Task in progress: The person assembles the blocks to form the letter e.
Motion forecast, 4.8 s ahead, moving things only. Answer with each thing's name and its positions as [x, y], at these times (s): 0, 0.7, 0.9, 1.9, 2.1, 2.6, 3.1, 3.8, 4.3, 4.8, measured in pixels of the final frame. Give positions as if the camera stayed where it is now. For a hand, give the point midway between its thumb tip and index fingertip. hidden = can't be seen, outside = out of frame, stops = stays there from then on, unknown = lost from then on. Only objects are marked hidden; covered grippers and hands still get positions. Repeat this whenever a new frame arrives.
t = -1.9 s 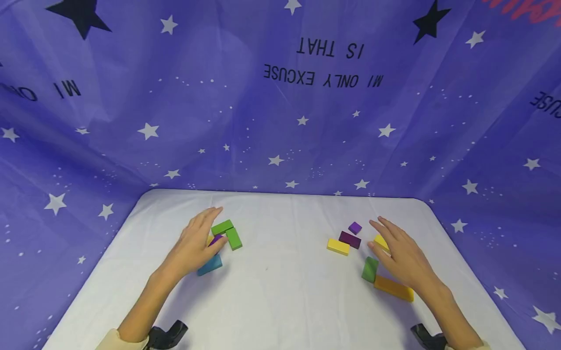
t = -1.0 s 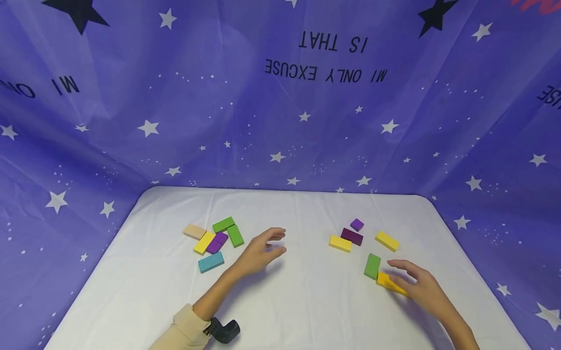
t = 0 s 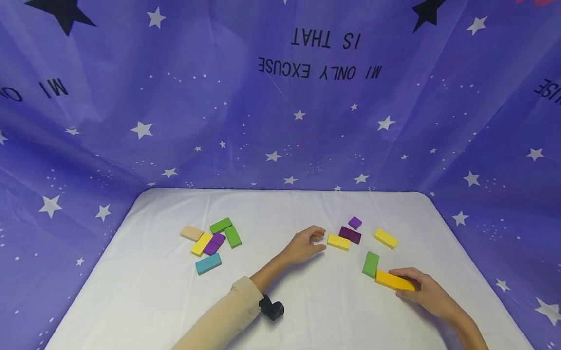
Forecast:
short yellow rectangular block: [338, 242] [338, 242] [339, 243] [308, 239] [301, 241] [285, 242] [276, 246] stops
long orange-yellow block: [394, 282] [395, 282] [395, 282] [394, 281] [394, 281] [394, 281] [394, 282] [387, 267] [355, 250] [326, 243]
left hand: [324, 241] [332, 241] [331, 240] [301, 238] [295, 240] [277, 242] [268, 246] stops
right hand: [392, 284] [391, 284] [391, 284] [390, 284] [390, 284] [390, 283] [390, 284] [385, 268] [352, 252] [325, 245]

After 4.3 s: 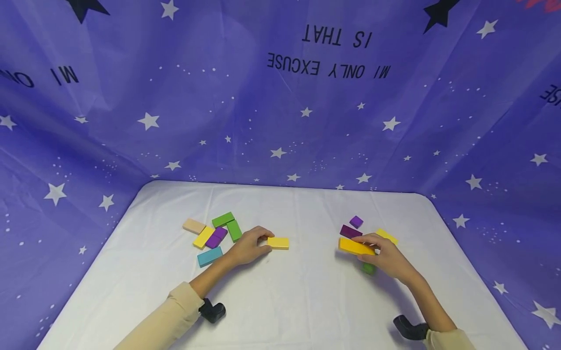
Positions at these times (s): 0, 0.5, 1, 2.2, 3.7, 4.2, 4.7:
long orange-yellow block: [357, 248] [329, 241] [313, 242] [305, 243] stops
left hand: [271, 244] [270, 244] [271, 244] [272, 244] [282, 256] unknown
right hand: [354, 250] [327, 243] [310, 244] [303, 246] [302, 245] [324, 239] [367, 257]

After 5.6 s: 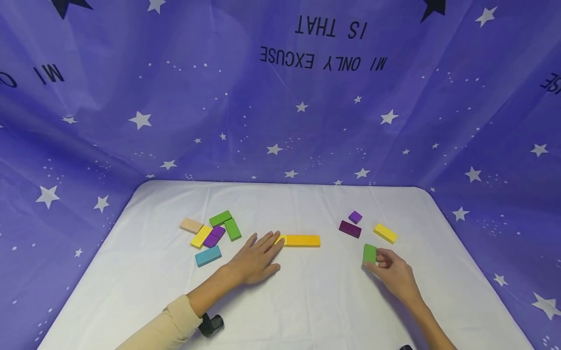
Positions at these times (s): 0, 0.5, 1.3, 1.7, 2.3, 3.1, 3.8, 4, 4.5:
green rectangular block: [370, 256] [368, 255] [352, 241] [332, 229] [316, 223] stops
right hand: [371, 258] [370, 259] [356, 248] [336, 233] [318, 227] stops

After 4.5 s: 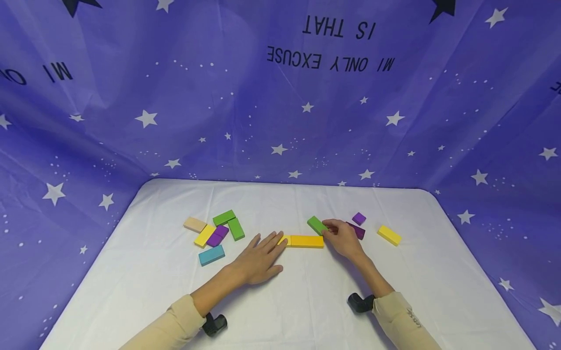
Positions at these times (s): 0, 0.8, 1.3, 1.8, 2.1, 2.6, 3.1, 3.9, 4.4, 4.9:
dark purple rectangular block: [358, 231] [358, 231] [358, 231] [354, 230] [353, 230] [337, 219] [315, 214] [302, 213] [299, 214] [299, 216]
right hand: [322, 228] [329, 226] [355, 228] [359, 232] [358, 232] [341, 223] [319, 216] [306, 214] [302, 215] [302, 217]

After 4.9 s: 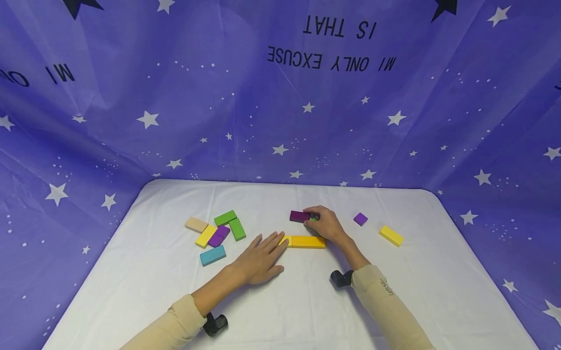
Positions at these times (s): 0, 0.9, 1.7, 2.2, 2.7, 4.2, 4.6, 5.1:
short yellow rectangular block: [391, 235] [391, 235] [391, 235] [391, 235] hidden [391, 230] [369, 215] [329, 206]
right hand: [303, 218] [303, 219] [303, 219] [326, 213] [377, 222] [396, 234] [374, 219] [334, 208]

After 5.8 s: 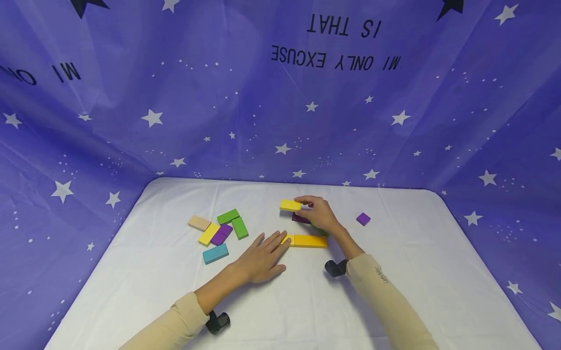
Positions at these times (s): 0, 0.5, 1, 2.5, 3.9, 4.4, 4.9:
short yellow rectangular block: [290, 206] [282, 212] stops
right hand: [294, 207] [286, 212] [285, 215] [286, 215] [296, 206] [314, 218] [317, 231]

